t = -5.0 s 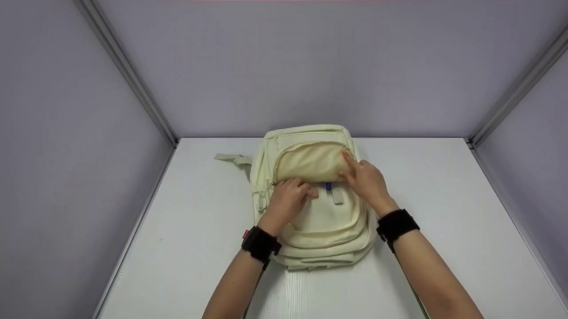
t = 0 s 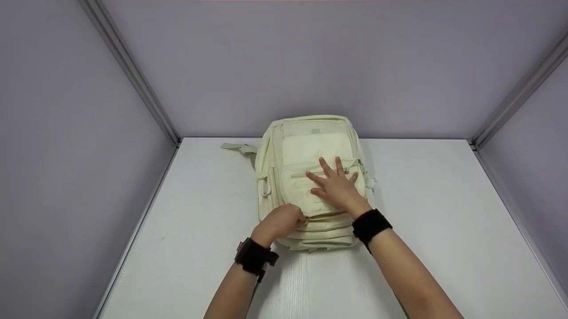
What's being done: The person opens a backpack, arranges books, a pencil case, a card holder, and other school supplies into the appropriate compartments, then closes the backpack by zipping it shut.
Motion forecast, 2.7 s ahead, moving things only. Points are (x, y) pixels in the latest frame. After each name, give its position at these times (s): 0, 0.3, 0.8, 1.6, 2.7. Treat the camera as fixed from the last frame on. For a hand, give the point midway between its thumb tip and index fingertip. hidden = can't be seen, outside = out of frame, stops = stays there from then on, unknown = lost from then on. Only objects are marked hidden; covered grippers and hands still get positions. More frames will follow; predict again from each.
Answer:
left hand: (296, 224) (303, 220) (304, 216) (304, 210) (309, 212)
right hand: (308, 182) (310, 191) (308, 220) (325, 219) (356, 211)

